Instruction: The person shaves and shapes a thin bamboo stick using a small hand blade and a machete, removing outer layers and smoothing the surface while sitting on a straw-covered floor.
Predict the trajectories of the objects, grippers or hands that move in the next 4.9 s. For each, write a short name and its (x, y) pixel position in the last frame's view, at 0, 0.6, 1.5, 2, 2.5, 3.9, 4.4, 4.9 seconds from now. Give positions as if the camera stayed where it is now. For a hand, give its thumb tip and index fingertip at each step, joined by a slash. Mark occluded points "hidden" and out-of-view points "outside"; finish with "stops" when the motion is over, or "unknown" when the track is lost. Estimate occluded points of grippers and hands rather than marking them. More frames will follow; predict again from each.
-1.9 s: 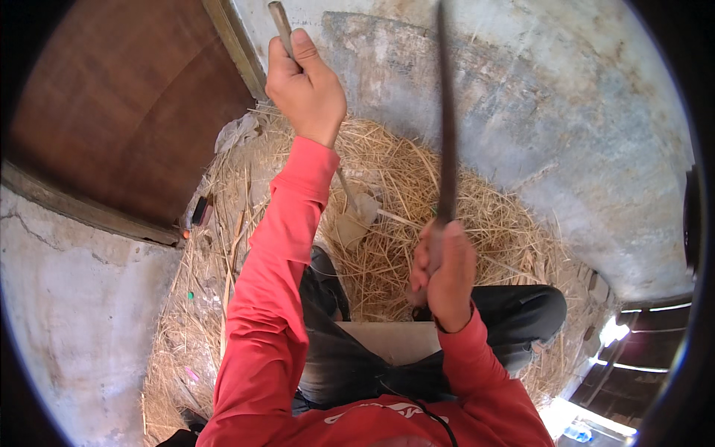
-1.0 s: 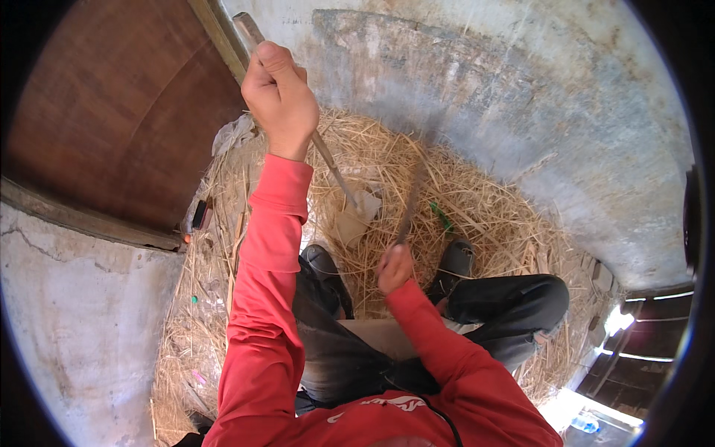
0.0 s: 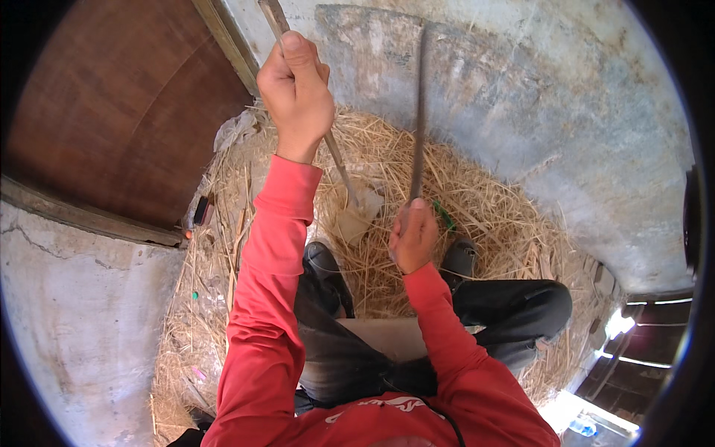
thin bamboo stick: (332, 145) (337, 150) (334, 147) (325, 145) (340, 154) (330, 164) (333, 155) (334, 149)
machete with wooden handle: (419, 156) (411, 181) (393, 244) (475, 139) (459, 153) (377, 257) (425, 196) (424, 174)
left hand: (290, 34)/(314, 67) (298, 36)/(321, 73) (289, 34)/(314, 73) (275, 39)/(300, 79) (307, 40)/(325, 89) (281, 45)/(304, 85) (291, 42)/(310, 86) (288, 47)/(309, 95)
right hand: (416, 206)/(398, 220) (412, 221)/(396, 238) (391, 261)/(385, 268) (441, 214)/(410, 221) (469, 211)/(434, 231) (380, 273)/(381, 277) (397, 263)/(392, 262) (401, 246)/(392, 249)

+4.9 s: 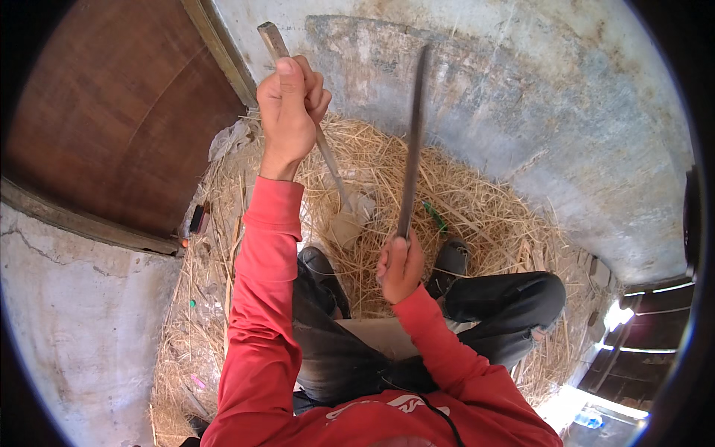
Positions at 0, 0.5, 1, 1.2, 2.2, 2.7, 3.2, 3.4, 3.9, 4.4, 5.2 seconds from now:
thin bamboo stick: (324, 148) (309, 146) (302, 149) (312, 157) (405, 123) (307, 94) (312, 120) (329, 125) (322, 123) (321, 126) (302, 82)
machete with wooden handle: (411, 173) (384, 219) (479, 191) (523, 187) (541, 163) (434, 169) (401, 176) (450, 154) (475, 158) (412, 199) (506, 154)
left hand: (282, 56)/(300, 100) (245, 64)/(270, 103) (119, 164)/(146, 163) (125, 168)/(146, 172) (386, 146)/(386, 139) (316, 106)/(315, 101) (309, 103)/(309, 95) (324, 107)/(326, 101) (318, 103)/(321, 100) (314, 97)/(316, 98) (298, 84)/(320, 113)
right hand: (392, 242)/(384, 248) (388, 254)/(386, 269) (442, 209)/(446, 216) (485, 178)/(488, 188) (463, 177)/(473, 185) (400, 234)/(409, 236) (411, 235)/(410, 246) (423, 242)/(399, 253) (459, 226)/(428, 239) (416, 246)/(411, 261) (463, 223)/(433, 237)

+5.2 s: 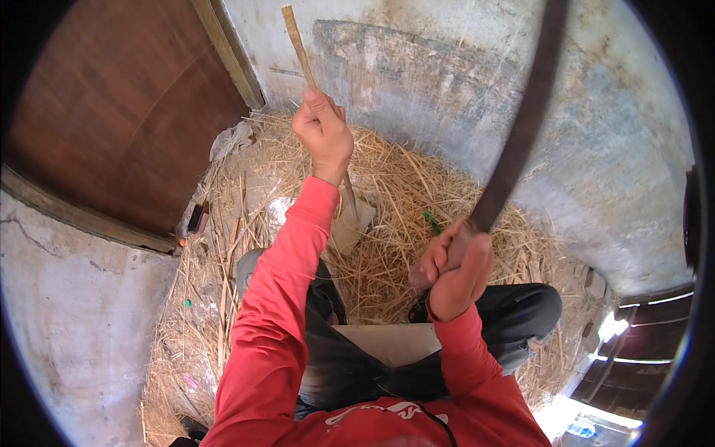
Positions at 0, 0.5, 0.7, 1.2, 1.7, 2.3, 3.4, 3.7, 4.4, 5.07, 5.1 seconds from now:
thin bamboo stick: (313, 88) (311, 79) (305, 78) (307, 78) (287, 78) (307, 76) (297, 77) (298, 76) (311, 75) (315, 74) (310, 76)
machete with wooden handle: (509, 168) (506, 165) (378, 233) (384, 236) (385, 270) (377, 244) (384, 270) (446, 171) (377, 254) (373, 245) (372, 240)
left hand: (308, 90)/(328, 120) (310, 85)/(331, 113) (307, 83)/(328, 111) (307, 82)/(328, 109) (292, 85)/(315, 110) (310, 85)/(327, 111) (302, 81)/(321, 107) (301, 82)/(319, 108) (313, 84)/(326, 112) stops
right hand: (465, 234)/(435, 247) (462, 238)/(430, 252) (397, 264)/(389, 283) (399, 269)/(394, 284) (385, 285)/(386, 295) (384, 273)/(383, 286) (381, 287)/(381, 300) (417, 242)/(398, 250) (381, 271)/(379, 278) (379, 266)/(383, 277) (380, 263)/(383, 273)

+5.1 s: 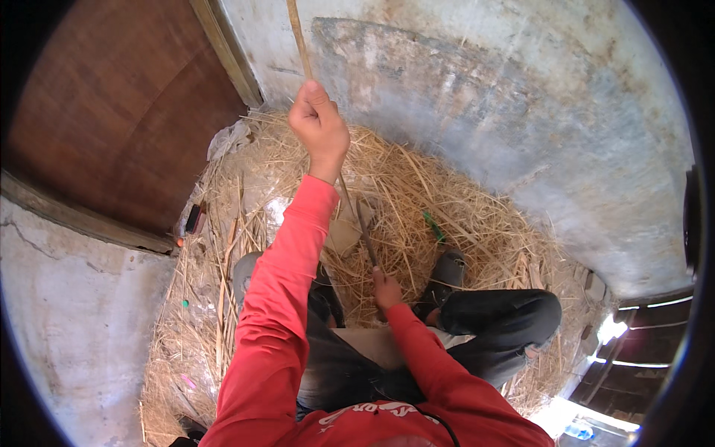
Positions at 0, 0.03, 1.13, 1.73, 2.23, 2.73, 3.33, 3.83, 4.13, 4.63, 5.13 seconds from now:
thin bamboo stick: (308, 75) (303, 77) (295, 79) (289, 79) (283, 81) (289, 79) (297, 81) (272, 92) (266, 96) (263, 98) (285, 110)
machete with wooden handle: (369, 246) (368, 241) (368, 226) (388, 207) (381, 208) (387, 199) (423, 192) (374, 246) (380, 254) (373, 248) (380, 248)
left hand: (310, 81)/(324, 108) (305, 84)/(319, 110) (300, 80)/(313, 104) (297, 81)/(309, 104) (293, 82)/(306, 103) (296, 84)/(311, 104) (300, 89)/(315, 113) (280, 91)/(297, 112) (274, 99)/(292, 118) (268, 102)/(291, 118) (291, 117)/(292, 104)
right hand: (375, 268)/(379, 278) (376, 264)/(379, 274) (376, 259)/(373, 273) (385, 252)/(375, 262) (383, 254)/(371, 265) (395, 239)/(378, 258) (428, 233)/(405, 253) (379, 273)/(376, 287) (378, 270)/(380, 277) (375, 271)/(380, 281) (385, 274)/(382, 287)

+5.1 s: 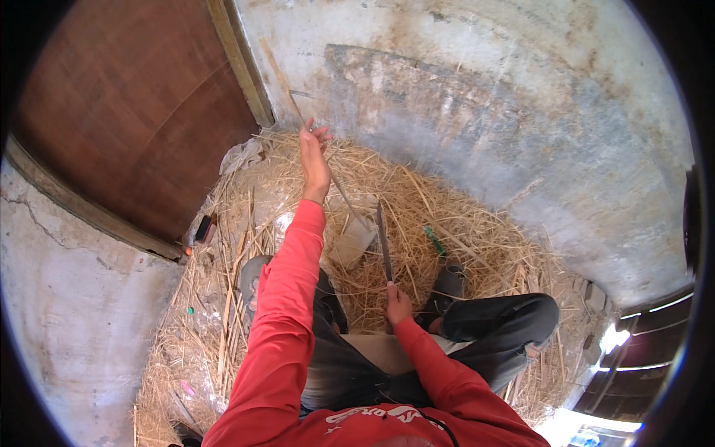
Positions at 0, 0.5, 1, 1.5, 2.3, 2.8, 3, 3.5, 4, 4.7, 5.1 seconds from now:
thin bamboo stick: (305, 125) (303, 145) (295, 87) (137, 199) (124, 317) (279, 247) (309, 227) (341, 208) (394, 166) (391, 165) (395, 152)
machete with wooden handle: (387, 259) (448, 226) (557, 268) (487, 255) (230, 347) (230, 347) (230, 347) (230, 347) (230, 347) (230, 347) hidden
green utility knife: (435, 239) (435, 239) (435, 239) (435, 239) (435, 239) (435, 239) (432, 240) (442, 240) (477, 108) (443, 100) (444, 97)
left hand: (310, 131)/(310, 121) (317, 159)/(312, 145) (290, 109)/(291, 83) (143, 234)/(133, 203) (142, 351)/(131, 333) (272, 284)/(274, 270) (300, 264)/(304, 250) (336, 233)/(344, 211) (393, 178)/(398, 161) (385, 191)/(395, 184) (375, 191)/(382, 174)
right hand: (390, 285)/(388, 298) (453, 257)/(447, 270) (556, 294)/(562, 308) (467, 271)/(474, 251) (279, 293)/(276, 291) (431, 247)/(441, 243) (433, 253)/(445, 244) (437, 243)/(439, 246) (460, 113)/(461, 126) (450, 137)/(449, 143) (428, 150)/(429, 156)

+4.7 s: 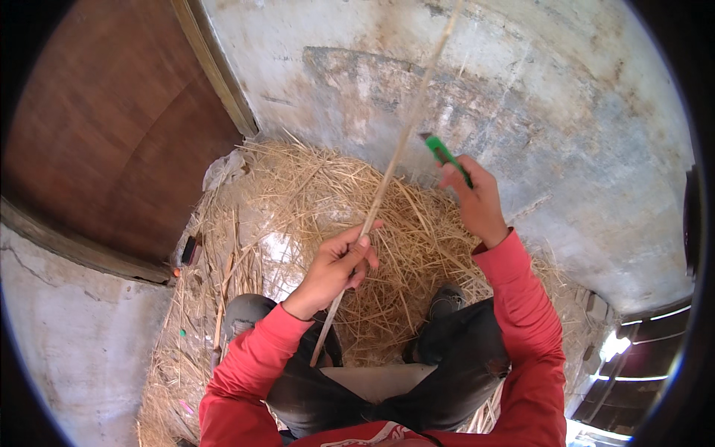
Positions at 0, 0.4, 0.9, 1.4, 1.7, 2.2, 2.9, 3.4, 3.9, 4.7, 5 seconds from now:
thin bamboo stick: (377, 205) (380, 190) (363, 212) (370, 279) (348, 254) (366, 255) (345, 246) (356, 298) (335, 247) (361, 275) (365, 321)
green utility knife: (446, 158) (435, 181) (409, 248) (510, 156) (507, 201) (418, 260) (371, 287) (382, 282) (395, 277) (462, 199) (572, 190)
left hand: (368, 240)/(381, 226) (355, 243)/(366, 217) (339, 260)/(350, 231) (323, 331)/(340, 305) (314, 314)/(329, 287) (346, 291)/(359, 263) (339, 280)/(344, 253) (340, 316)/(347, 285) (326, 283)/(332, 254) (348, 307)/(355, 278) (323, 350)/(337, 327)
right hand: (450, 167)/(448, 172) (422, 189)/(423, 191) (381, 230)/(405, 241) (489, 157)/(488, 175) (479, 183)/(472, 195) (386, 229)/(391, 239) (356, 272)/(380, 268) (462, 168)/(471, 177) (389, 247)/(409, 248) (436, 190)/(449, 204) (530, 172)/(536, 185)

